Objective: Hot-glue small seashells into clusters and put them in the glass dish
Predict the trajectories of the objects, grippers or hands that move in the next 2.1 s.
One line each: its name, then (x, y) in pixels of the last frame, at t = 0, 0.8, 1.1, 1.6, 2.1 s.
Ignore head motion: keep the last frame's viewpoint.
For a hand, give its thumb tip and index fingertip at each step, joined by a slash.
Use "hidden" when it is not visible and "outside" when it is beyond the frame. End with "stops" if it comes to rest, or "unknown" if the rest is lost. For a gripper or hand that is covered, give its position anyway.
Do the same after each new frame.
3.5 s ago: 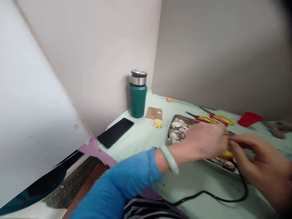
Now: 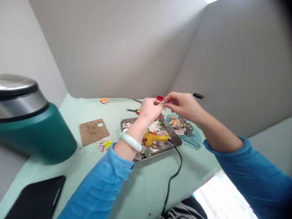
small white seashell piece: (162, 104) (169, 117) (162, 114) (152, 117) (154, 119)
left hand: (165, 107)/(164, 107) (169, 117)/(170, 116) (163, 115)/(163, 114) (153, 113)/(153, 115) (157, 114)/(155, 116)
right hand: (165, 105)/(165, 106) (175, 117)/(172, 118) (167, 114)/(164, 116) (162, 112)/(160, 114) (166, 115)/(164, 117)

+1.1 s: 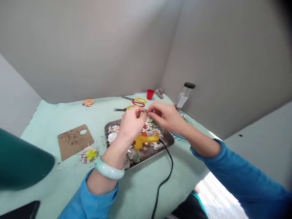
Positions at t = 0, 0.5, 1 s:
small white seashell piece: (146, 114) (136, 118) (140, 119)
left hand: (147, 114)/(149, 113) (137, 113)/(137, 115) (142, 113)/(141, 115)

